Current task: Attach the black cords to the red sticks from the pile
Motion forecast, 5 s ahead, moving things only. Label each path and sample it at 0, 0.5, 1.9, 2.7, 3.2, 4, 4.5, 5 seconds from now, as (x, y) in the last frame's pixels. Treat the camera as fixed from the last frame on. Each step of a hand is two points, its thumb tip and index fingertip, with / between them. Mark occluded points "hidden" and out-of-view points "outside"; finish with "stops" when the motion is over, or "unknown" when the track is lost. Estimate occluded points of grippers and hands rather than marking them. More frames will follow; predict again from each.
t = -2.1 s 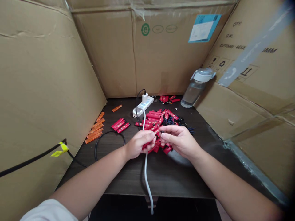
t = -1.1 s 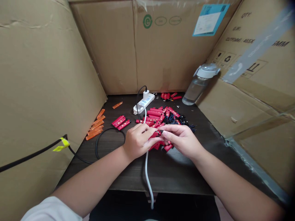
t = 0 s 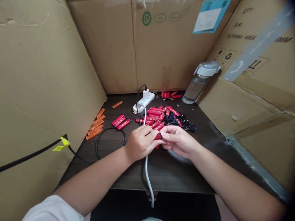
red stick (lighter body): (157, 137) (140, 128) hidden (118, 119) stops
black cord piece: hidden hidden hidden hidden hidden (185, 131) (183, 128) (173, 123)
left hand: (163, 143)/(160, 136) (142, 115)/(150, 122) (129, 112)/(130, 115) (151, 126)/(152, 124) (149, 125)/(150, 125) (146, 125)/(147, 119) (146, 126)/(148, 120) (157, 129)/(156, 127)
right hand: (161, 134)/(164, 137) (168, 123)/(168, 127) (167, 126)/(165, 129) (167, 121)/(168, 125) (189, 106)/(190, 110) (187, 131)/(189, 133) (185, 131)/(183, 130) (174, 124)/(173, 118)

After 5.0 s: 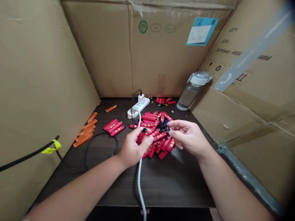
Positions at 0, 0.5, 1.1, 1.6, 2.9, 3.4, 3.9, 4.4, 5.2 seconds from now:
red stick (lighter body): (141, 136) (148, 143) (148, 145) (149, 147) (147, 147) (148, 146) (151, 149) (146, 143) (148, 138)
black cord piece: (168, 130) (158, 136) (159, 143) (161, 146) (159, 145) (154, 142) (155, 140) (155, 138) (156, 136)
left hand: (152, 137)/(151, 135) (160, 145)/(157, 148) (160, 150)/(151, 157) (161, 152)/(154, 159) (160, 151)/(146, 156) (152, 145)/(153, 146) (152, 146)/(150, 145) (152, 143)/(153, 138) (152, 139)/(153, 137)
right hand: (169, 132)/(168, 125) (158, 140)/(157, 136) (161, 137)/(159, 140) (165, 142)/(164, 141) (166, 138)/(168, 140) (156, 142)/(159, 143) (156, 137)/(159, 142) (160, 135)/(159, 138) (159, 136)/(160, 137)

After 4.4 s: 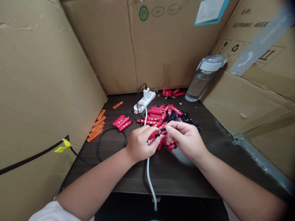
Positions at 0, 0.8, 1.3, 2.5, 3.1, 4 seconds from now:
red stick (lighter body): (153, 136) (155, 131) (157, 131) (161, 134) (163, 140) (164, 141)
black cord piece: (162, 131) (163, 128) (163, 128) (164, 133) (166, 140) (167, 140)
left hand: (159, 136)/(160, 131) (158, 132)/(160, 130) (161, 133)/(163, 129) (163, 138)/(168, 131) (166, 143)/(172, 138) (166, 145)/(174, 137)
right hand: (167, 127)/(166, 130) (165, 129)/(167, 130) (164, 131)/(164, 132) (169, 138)/(165, 138) (169, 146)/(171, 146) (170, 143)/(172, 147)

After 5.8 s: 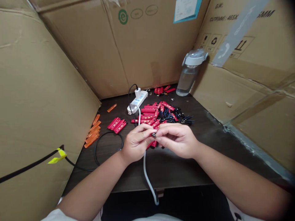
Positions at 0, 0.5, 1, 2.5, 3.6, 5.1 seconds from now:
red stick (lighter body): (153, 135) (154, 137) (155, 138) (153, 133) (153, 132) (137, 123)
black cord piece: (154, 134) (156, 137) (157, 138) (155, 132) (155, 131) (179, 108)
left hand: (155, 138)/(162, 132) (156, 141)/(163, 133) (156, 141)/(163, 134) (156, 137)/(163, 134) (155, 136)/(160, 134) (143, 122)/(141, 119)
right hand: (158, 138)/(157, 142) (160, 140)/(161, 142) (161, 141)/(162, 145) (158, 134)/(159, 138) (155, 130)/(159, 132) (179, 107)/(178, 105)

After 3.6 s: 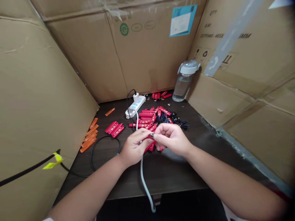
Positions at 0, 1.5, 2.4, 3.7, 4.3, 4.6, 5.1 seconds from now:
red stick (lighter body): (150, 136) (135, 128) (146, 135) (146, 135) (144, 136) (136, 135) (131, 132)
black cord piece: (152, 135) (175, 114) hidden hidden hidden hidden hidden
black cord piece: hidden hidden (150, 131) (151, 131) (148, 132) (158, 120) (180, 107)
left hand: (152, 140)/(157, 138) (141, 127)/(139, 123) (151, 136)/(153, 130) (152, 136)/(154, 132) (152, 136)/(153, 132) (146, 132)/(141, 142) (138, 132)/(135, 140)
right hand: (152, 134)/(156, 136) (174, 112)/(173, 111) (153, 134)/(151, 133) (153, 134)/(152, 133) (152, 135)/(147, 134) (164, 118)/(160, 119) (180, 104)/(178, 106)

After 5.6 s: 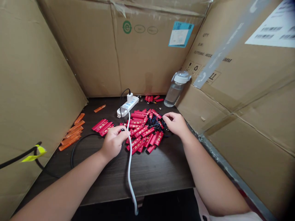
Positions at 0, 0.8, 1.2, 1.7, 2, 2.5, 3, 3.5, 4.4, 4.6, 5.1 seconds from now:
red stick (lighter body): (122, 131) (123, 133) (127, 137) (133, 141) (134, 141) (135, 144) (134, 142) (134, 139) (133, 140) (133, 140) (132, 138)
black cord piece: hidden hidden hidden hidden hidden (149, 126) (151, 123) (151, 127) (145, 129) stops
left hand: (128, 132)/(125, 140) (133, 130)/(126, 141) (136, 134)/(128, 143) (140, 141)/(130, 146) (140, 141)/(131, 147) (141, 143)/(132, 148) (141, 141)/(133, 147) (141, 140)/(134, 145) (141, 140)/(135, 144) (141, 140)/(136, 142) (141, 138)/(137, 139)
right hand: (164, 117)/(162, 118) (166, 117)/(163, 117) (152, 126)/(148, 126) (150, 125)/(149, 127) (150, 125)/(148, 127) (151, 125)/(148, 126) (152, 121)/(154, 118) (150, 127)/(150, 122) (148, 130)/(147, 126) stops

